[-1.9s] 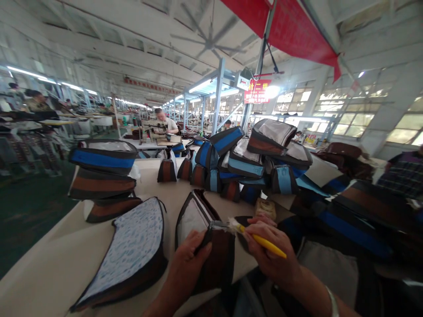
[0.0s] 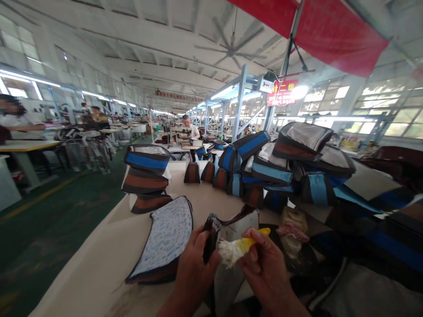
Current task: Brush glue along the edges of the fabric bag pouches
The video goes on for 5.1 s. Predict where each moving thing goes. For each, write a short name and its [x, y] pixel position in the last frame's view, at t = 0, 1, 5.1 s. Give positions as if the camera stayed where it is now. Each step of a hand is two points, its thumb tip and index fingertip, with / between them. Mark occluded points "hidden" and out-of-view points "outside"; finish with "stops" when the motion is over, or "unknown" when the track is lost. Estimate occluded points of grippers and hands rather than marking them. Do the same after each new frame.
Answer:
yellow-handled glue brush: [243, 247] [249, 241] [303, 234]
brown-striped pouch with gray lining: [229, 251] [226, 258] [213, 160]
left hand: [215, 248]/[215, 233] [217, 231]/[223, 240] unknown
right hand: [257, 230]/[252, 239] [236, 238]/[231, 237] [294, 231]/[297, 235]

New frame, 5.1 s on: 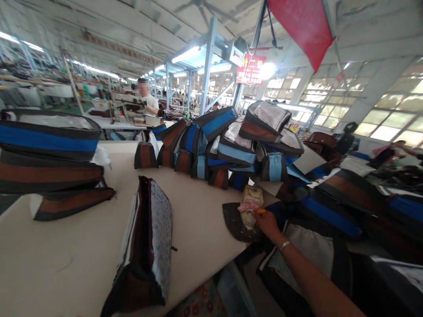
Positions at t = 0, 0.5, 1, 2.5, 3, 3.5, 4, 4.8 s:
yellow-handled glue brush: [260, 211] [271, 218] [276, 208] [253, 258] [217, 274] [244, 224] [130, 299] hidden
pouch with blue floral lining: [145, 247] [149, 248] [156, 249] [166, 252] [161, 257] [151, 267] [108, 288] outside
right hand: [253, 210]/[254, 213] [263, 216]/[262, 217] [271, 204]/[270, 208] [238, 255]/[231, 257] [213, 268]/[207, 274] [232, 225]/[232, 222] [148, 274]/[142, 284] unknown

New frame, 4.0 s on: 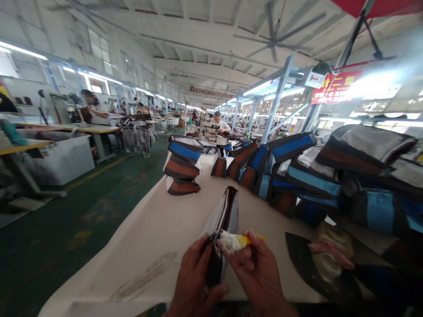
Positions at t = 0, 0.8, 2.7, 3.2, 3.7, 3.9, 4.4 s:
yellow-handled glue brush: [241, 241] [241, 233] hidden hidden [334, 258] [337, 250] [297, 220]
pouch with blue floral lining: [221, 233] [217, 260] [218, 236] [230, 210] [233, 213] [239, 221] [244, 239]
left hand: [224, 279]/[215, 245] [212, 234]/[216, 233] [196, 229]/[195, 222] [215, 196]/[205, 193] [256, 225]/[256, 218] [252, 229]/[254, 228] [258, 243]/[259, 247]
right hand: [250, 232]/[245, 238] [238, 230]/[233, 229] unknown

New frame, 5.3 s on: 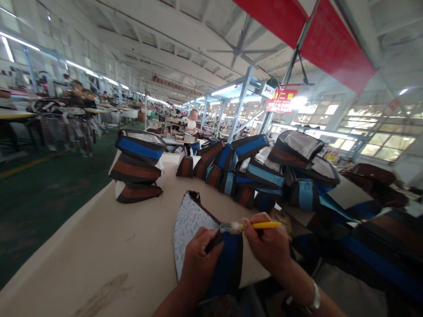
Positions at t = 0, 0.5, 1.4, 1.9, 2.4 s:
yellow-handled glue brush: [254, 226] [247, 229] [241, 229] [227, 235] [212, 242]
pouch with blue floral lining: [207, 244] [203, 241] [203, 244] [211, 234] [202, 233]
left hand: [222, 242]/[222, 244] [225, 251]/[226, 255] [229, 258]/[228, 263] [190, 242]/[192, 241] [186, 251]/[191, 233]
right hand: [248, 221]/[253, 228] [240, 222]/[246, 231] [235, 223]/[241, 231] unknown

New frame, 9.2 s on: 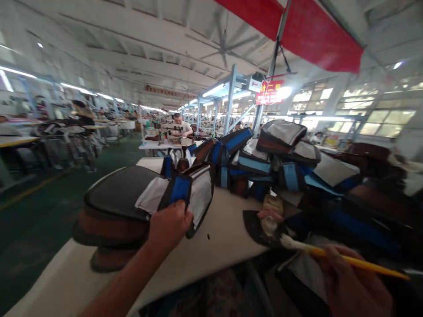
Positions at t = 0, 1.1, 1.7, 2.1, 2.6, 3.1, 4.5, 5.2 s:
yellow-handled glue brush: hidden [284, 216] [277, 228] [278, 233] [260, 197] [271, 207] [255, 211] [246, 209]
blue-striped pouch with pink lining: [188, 195] [207, 222] [210, 217] [213, 216] [222, 217] [222, 217] [218, 219] [218, 221]
left hand: [187, 210]/[182, 214] [201, 232]/[199, 227] [205, 218]/[205, 218] [213, 212]/[215, 217] [231, 216]/[233, 219] [232, 218]/[234, 221] [241, 230]/[240, 236] [243, 234]/[241, 241]

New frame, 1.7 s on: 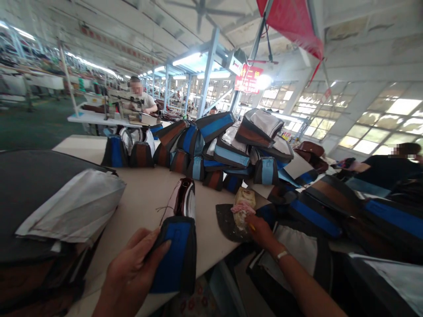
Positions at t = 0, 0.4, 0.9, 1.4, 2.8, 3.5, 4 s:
yellow-handled glue brush: [252, 226] [253, 233] [257, 214] [271, 227] [249, 234] [234, 229] [264, 237]
blue-striped pouch with pink lining: [177, 240] [183, 239] [196, 240] [197, 240] [189, 240] stops
left hand: [169, 246]/[170, 240] [183, 236]/[185, 239] [211, 238]/[214, 240] [212, 240]/[214, 244] [223, 254]/[222, 261] [225, 258]/[223, 268] [209, 255]/[211, 257]
right hand: [250, 226]/[246, 223] [252, 232]/[245, 227] [245, 212]/[243, 210] [256, 226]/[253, 223] [240, 233]/[235, 234] [232, 233]/[231, 238] [252, 240]/[249, 243]

